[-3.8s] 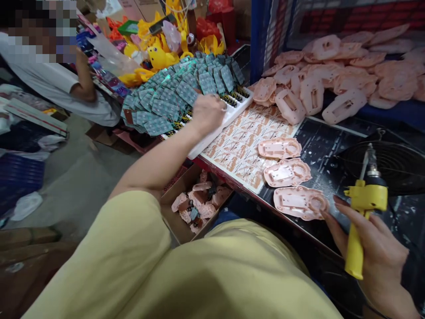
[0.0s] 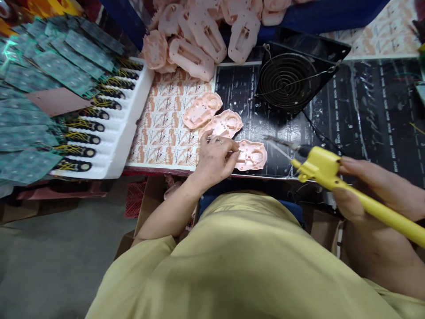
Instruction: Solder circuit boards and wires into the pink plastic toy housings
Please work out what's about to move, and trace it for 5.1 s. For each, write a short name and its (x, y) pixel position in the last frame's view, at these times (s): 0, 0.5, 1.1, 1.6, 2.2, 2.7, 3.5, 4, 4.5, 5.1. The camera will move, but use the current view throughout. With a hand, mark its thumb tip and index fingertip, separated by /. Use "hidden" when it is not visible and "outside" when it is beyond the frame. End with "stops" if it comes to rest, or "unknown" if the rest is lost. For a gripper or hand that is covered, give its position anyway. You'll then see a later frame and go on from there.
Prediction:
yellow soldering iron: (332, 175) (303, 183) (308, 182) (313, 182) (319, 187) (306, 192) hidden hidden hidden (281, 150)
left hand: (236, 153)/(235, 156) (236, 154)/(234, 159) (236, 154)/(235, 159) (236, 154)/(234, 158) (237, 154)/(236, 158) (240, 159)/(238, 163) (242, 161)/(240, 163) (223, 152)/(224, 144) (101, 82)/(68, 71) (85, 75)/(60, 68)
right hand: (327, 183)/(350, 160) (297, 190)/(302, 189) (302, 191)/(305, 190) (310, 190)/(317, 185) (313, 192)/(322, 191) (303, 201)/(306, 200) unknown

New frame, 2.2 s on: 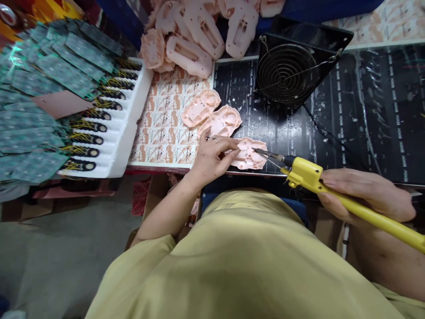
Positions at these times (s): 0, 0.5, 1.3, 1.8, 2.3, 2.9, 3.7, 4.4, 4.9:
yellow soldering iron: (319, 183) (306, 189) hidden hidden hidden (280, 146) (264, 132) (239, 123) (237, 106)
green wired circuit board: hidden hidden hidden hidden hidden (75, 85) (216, 146) (197, 141) (152, 136)
left hand: (236, 151)/(235, 155) (239, 157)/(237, 160) (241, 158)/(240, 161) (221, 150)/(222, 141) (102, 84)/(70, 74) (86, 76)/(62, 71) (215, 141)/(210, 121) (215, 134)/(215, 135) (144, 88)/(162, 100)
right hand: (314, 189)/(321, 188) (303, 198)/(306, 197) unknown

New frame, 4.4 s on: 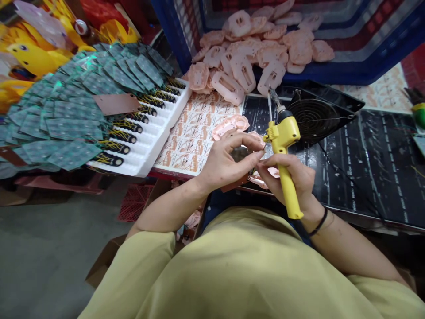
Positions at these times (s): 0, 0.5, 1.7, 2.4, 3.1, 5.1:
yellow soldering iron: (284, 149) (270, 133) (337, 181) (318, 181) (327, 180) hidden
pink plastic toy housing: (252, 141) (243, 146) (267, 149) stops
green wired circuit board: (243, 157) (208, 147) hidden hidden hidden (237, 154)
left hand: (265, 154)/(260, 155) (223, 112)/(221, 120) (261, 144)/(260, 145) (261, 145)/(260, 145) (261, 145)/(260, 146) (244, 135)/(243, 126)
right hand: (257, 166)/(265, 166) (261, 148)/(259, 145) (327, 185)/(348, 165) (306, 188)/(315, 185) (311, 189)/(338, 168) unknown

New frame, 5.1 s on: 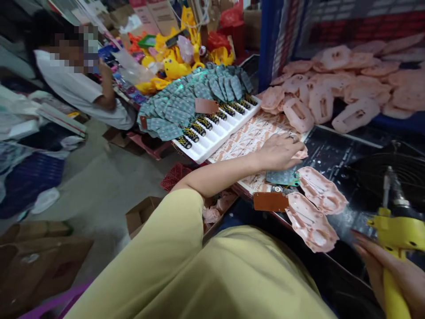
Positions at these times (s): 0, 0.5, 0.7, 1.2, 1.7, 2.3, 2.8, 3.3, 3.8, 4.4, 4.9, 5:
yellow soldering iron: hidden (363, 210) (363, 211) (377, 205) (395, 211) (396, 213) (386, 208) (396, 197) (338, 162) (323, 149) (408, 187) outside
pink plastic toy housing: (292, 152) (286, 151) (286, 151) (286, 151) (286, 151) (286, 151) (286, 151) (286, 151) (286, 151) (295, 156) (303, 161) (303, 161)
green wired circuit board: hidden hidden hidden (283, 171) (314, 190) (318, 188) (316, 188) (292, 177) (257, 152) (266, 159) (269, 162) (268, 162)
left hand: (300, 162)/(301, 153) (232, 113)/(231, 111) (219, 110)/(217, 106) (275, 178)/(273, 176) (304, 203)/(317, 198) (333, 207)/(324, 205) (335, 209)/(328, 206) (302, 144)/(288, 144) (278, 143)/(279, 144) (294, 148)/(293, 151) (298, 155)/(297, 158) (297, 155)/(296, 158)

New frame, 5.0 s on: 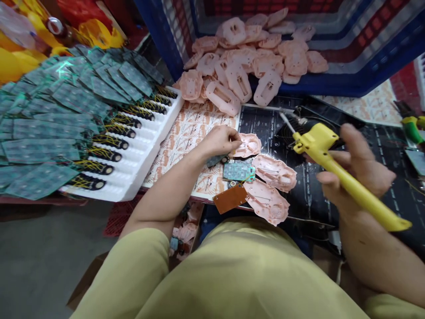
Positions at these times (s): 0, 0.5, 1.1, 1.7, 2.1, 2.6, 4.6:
yellow soldering iron: (327, 157) (326, 152) (302, 161) (295, 155) (295, 156) (305, 154) hidden
right hand: (312, 171)/(334, 134) (346, 147)/(324, 139) (296, 164)/(299, 158) (290, 160)/(293, 155) (289, 163)/(294, 158) (297, 161)/(302, 156) unknown

